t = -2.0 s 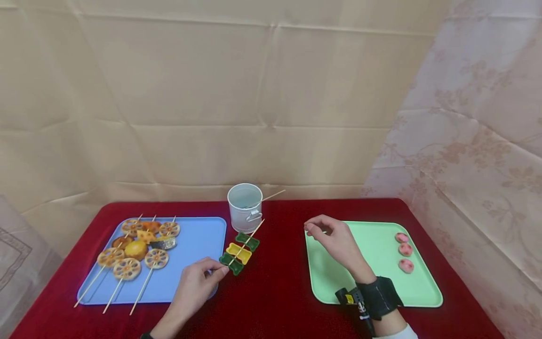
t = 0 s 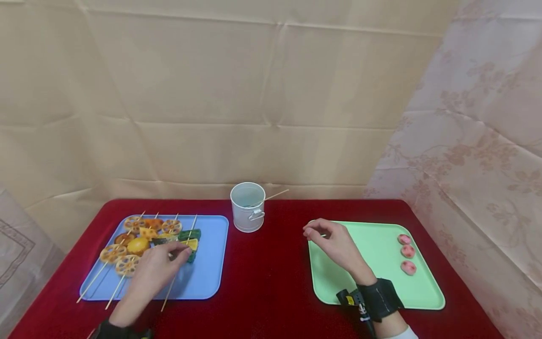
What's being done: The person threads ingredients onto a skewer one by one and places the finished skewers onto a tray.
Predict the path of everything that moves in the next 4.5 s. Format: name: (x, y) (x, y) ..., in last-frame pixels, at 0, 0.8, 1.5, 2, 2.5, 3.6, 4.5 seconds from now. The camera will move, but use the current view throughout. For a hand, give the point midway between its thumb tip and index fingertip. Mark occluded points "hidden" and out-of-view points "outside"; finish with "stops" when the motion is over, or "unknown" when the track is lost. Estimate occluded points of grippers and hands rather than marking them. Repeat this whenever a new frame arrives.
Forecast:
thin bamboo skewer: (268, 198) (268, 198) (269, 198) (273, 195) (299, 206) (252, 222) (247, 225)
left hand: (191, 249) (252, 237) (250, 238) (252, 240) (253, 236) (266, 230) (254, 231)
right hand: (306, 231) (306, 227) (277, 193) (291, 189) (317, 209) (287, 247) (349, 237)

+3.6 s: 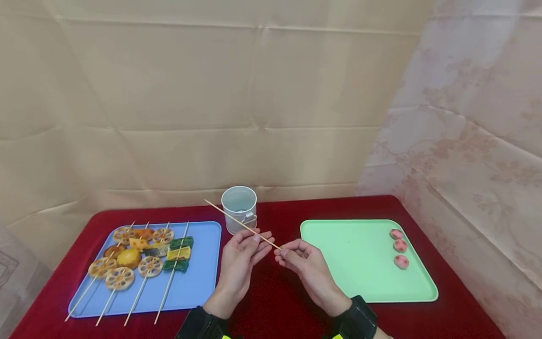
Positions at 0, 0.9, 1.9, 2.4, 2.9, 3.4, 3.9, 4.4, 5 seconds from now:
thin bamboo skewer: (246, 226) (240, 229) (248, 238) (251, 239) (251, 239) (250, 238) (249, 238) (257, 238) (265, 251)
pink spotted meatball: (395, 234) (395, 234) hidden hidden hidden (346, 221) (317, 216) (301, 212) (301, 211)
left hand: (260, 233) (247, 235) (252, 246) (254, 247) (254, 248) (252, 247) (251, 247) (254, 251) (260, 259)
right hand: (282, 249) (342, 235) (391, 233) (395, 236) (379, 223) (344, 215) (320, 210) (307, 207) (306, 207)

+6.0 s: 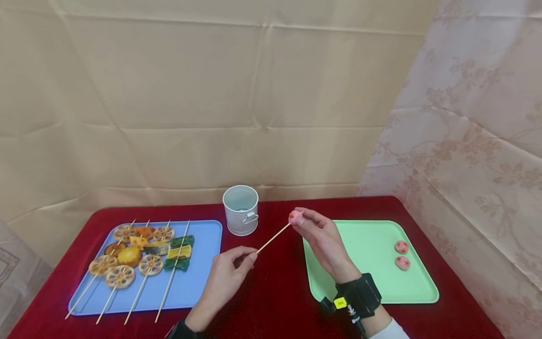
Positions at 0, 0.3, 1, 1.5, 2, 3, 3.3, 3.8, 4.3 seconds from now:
thin bamboo skewer: (263, 248) (263, 248) (263, 248) (261, 250) (260, 247) (253, 244) stops
pink spotted meatball: (296, 218) (288, 225) (271, 240) (266, 245) (263, 243) (256, 241) stops
pink spotted meatball: (401, 247) (401, 247) (401, 247) (401, 247) (401, 247) hidden hidden hidden (382, 228)
left hand: (258, 255) (259, 256) (259, 257) (259, 256) (257, 254) (249, 251) stops
right hand: (297, 214) (289, 221) (271, 237) (266, 241) (297, 223) (388, 234) (399, 241) (405, 251) (379, 228)

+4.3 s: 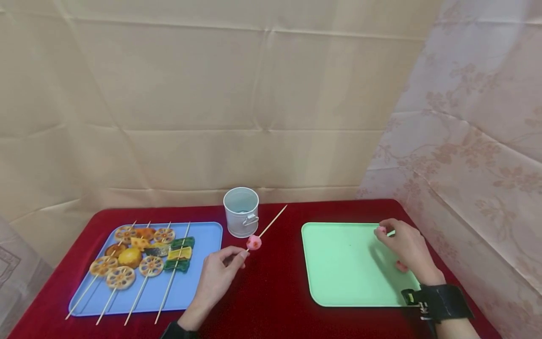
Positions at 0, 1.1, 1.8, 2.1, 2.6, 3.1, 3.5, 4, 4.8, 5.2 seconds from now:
thin bamboo skewer: (252, 245) (256, 247) (258, 250) stops
pink spotted meatball: (254, 243) (257, 245) (260, 248) stops
pink spotted meatball: (382, 231) (327, 213) (307, 214) (307, 214) (304, 215) (298, 218) (292, 223) (280, 232) (272, 240) (271, 240)
left hand: (247, 254) (250, 256) (253, 258) stops
right hand: (379, 230) (329, 207) (309, 209) (308, 209) (305, 210) (300, 214) (294, 219) (282, 227) (273, 233) (284, 232)

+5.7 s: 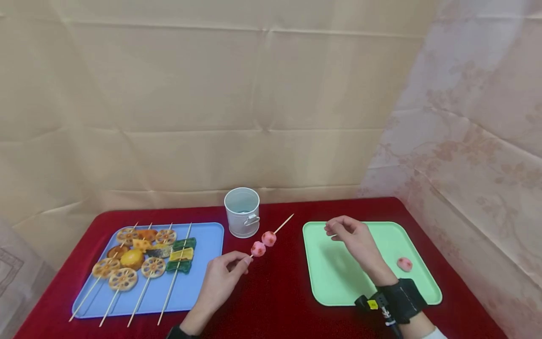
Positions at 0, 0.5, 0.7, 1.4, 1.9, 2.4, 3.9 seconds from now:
pink spotted meatball: (405, 265) (405, 265) (405, 265) (405, 264) (405, 263) (391, 249) (314, 217)
right hand: (329, 225) (379, 232) (389, 241) (401, 262) (401, 262) (388, 249) (316, 210)

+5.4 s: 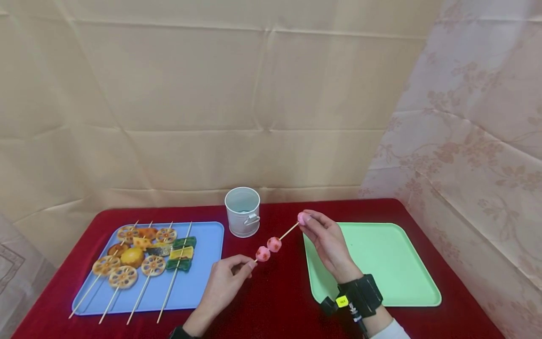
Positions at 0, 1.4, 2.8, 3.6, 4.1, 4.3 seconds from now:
pink spotted meatball: (303, 218) (295, 226) (286, 233) (282, 238) stops
right hand: (305, 214) (295, 222) (287, 231) (283, 235) stops

